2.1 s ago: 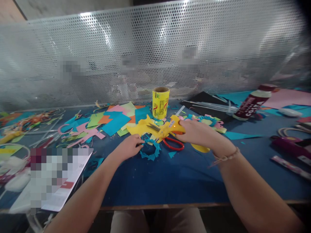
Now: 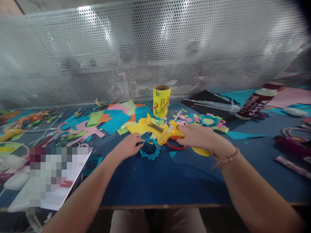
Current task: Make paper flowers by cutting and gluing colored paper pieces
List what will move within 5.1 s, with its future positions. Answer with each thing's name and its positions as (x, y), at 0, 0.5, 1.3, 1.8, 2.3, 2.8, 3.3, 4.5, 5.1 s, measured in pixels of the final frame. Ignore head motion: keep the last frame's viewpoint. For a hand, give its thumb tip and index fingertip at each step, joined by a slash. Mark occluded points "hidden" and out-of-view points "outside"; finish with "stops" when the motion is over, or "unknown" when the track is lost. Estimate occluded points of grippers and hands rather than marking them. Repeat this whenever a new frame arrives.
yellow hot glue gun: (173, 131) (171, 132) (172, 132) (169, 132) (168, 135) (168, 135) (168, 135) (161, 135) (160, 135)
right hand: (179, 138)/(183, 136) (179, 140)/(183, 139) (181, 139)/(183, 138) (175, 139)/(180, 137) (173, 142)/(177, 140) (175, 142)/(177, 140) (174, 142)/(178, 141) (167, 142)/(168, 140) (167, 143)/(168, 141)

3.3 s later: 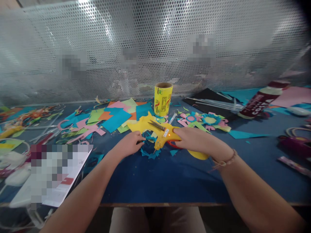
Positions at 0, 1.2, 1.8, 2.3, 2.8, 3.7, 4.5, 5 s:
yellow hot glue gun: (169, 134) (162, 133) (161, 134) (162, 134) (162, 131) (160, 134) (159, 133) (162, 131)
left hand: (144, 143)/(147, 141) (144, 143)/(147, 141) (144, 143)/(148, 141) (143, 143)/(142, 144) (141, 142)/(142, 144) (139, 147)/(143, 142) (140, 142)/(143, 143) (141, 142)/(142, 143)
right hand: (175, 140)/(179, 140) (168, 141)/(169, 138) (167, 141)/(169, 139) (168, 141)/(170, 139) (165, 138)/(169, 135) (164, 140)/(167, 137) (165, 140)/(166, 138) (166, 138)/(170, 135)

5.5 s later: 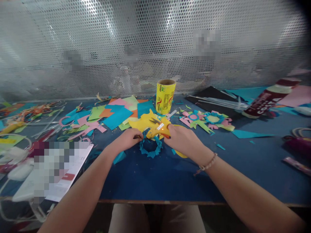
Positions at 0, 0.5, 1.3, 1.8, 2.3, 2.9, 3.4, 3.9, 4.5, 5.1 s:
yellow hot glue gun: (163, 129) (162, 129) (165, 127) (236, 134) (238, 137) (244, 142) (244, 142) (244, 142) (244, 142) hidden
yellow paper circle: (183, 152) (183, 152) (183, 152) (261, 166) (233, 155) (143, 136) (147, 139) (149, 140) (150, 143) (149, 142)
left hand: (141, 139)/(143, 141) (141, 139)/(142, 141) (141, 139)/(142, 141) (140, 140)/(141, 143) (138, 134)/(142, 129) (146, 131)/(140, 135) unknown
right hand: (167, 135)/(170, 133) (167, 135)/(168, 134) (168, 134)/(173, 132) (224, 136)/(233, 144) (208, 121)/(196, 125) (146, 115)/(142, 114) (151, 131)/(154, 131) (156, 134)/(153, 131) (158, 137)/(153, 138) (156, 138)/(151, 139)

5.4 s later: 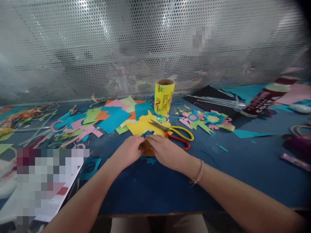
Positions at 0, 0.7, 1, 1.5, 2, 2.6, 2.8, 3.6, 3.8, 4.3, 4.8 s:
left hand: (142, 148)/(143, 149) (146, 152)/(144, 153) (148, 154)/(145, 151) (147, 155)/(145, 150) (149, 156)/(149, 146) (145, 141)/(143, 142) (144, 141)/(142, 143) (146, 141)/(143, 139) (146, 142)/(142, 139) (144, 142)/(140, 138) (147, 148)/(149, 150)
right hand: (153, 149)/(146, 143) (151, 155)/(145, 145) (152, 156)/(145, 144) (154, 157)/(147, 144) (158, 151)/(154, 131) (158, 141)/(160, 143) (157, 141)/(160, 143) (160, 141)/(160, 143) (160, 141)/(160, 142) (157, 148)/(148, 147) (158, 151)/(154, 151)

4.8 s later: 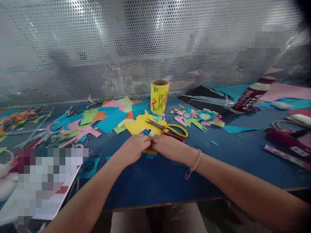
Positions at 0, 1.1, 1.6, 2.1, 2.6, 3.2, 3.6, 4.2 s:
left hand: (144, 145)/(147, 147) (145, 162)/(146, 156) (150, 154)/(148, 156) (146, 152)/(150, 144) (145, 152)/(145, 141) (144, 154)/(153, 141) (141, 161)/(153, 141) (141, 147)/(149, 139)
right hand: (155, 148)/(151, 148) (163, 166)/(150, 154) (156, 163)/(150, 148) (161, 164)/(150, 145) (154, 154)/(146, 141) (165, 157)/(150, 152) (163, 168)/(151, 151) (157, 149)/(147, 142)

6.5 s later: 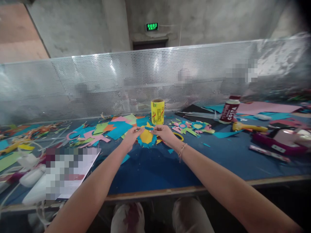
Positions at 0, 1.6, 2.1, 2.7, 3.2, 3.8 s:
blue spiky paper ring: (147, 138) (137, 120) (133, 121) stops
yellow paper circle: (146, 137) (136, 119) (132, 120) stops
scissors with red and yellow handles: (168, 134) (163, 136) (160, 129) (151, 129) stops
left hand: (145, 130)/(143, 131) (139, 128)/(131, 129) (138, 125)/(137, 123) stops
right hand: (149, 131)/(154, 133) (167, 141)/(169, 138) (152, 128)/(156, 131) (147, 133)/(150, 137) (148, 133)/(149, 139) (147, 132)/(151, 139)

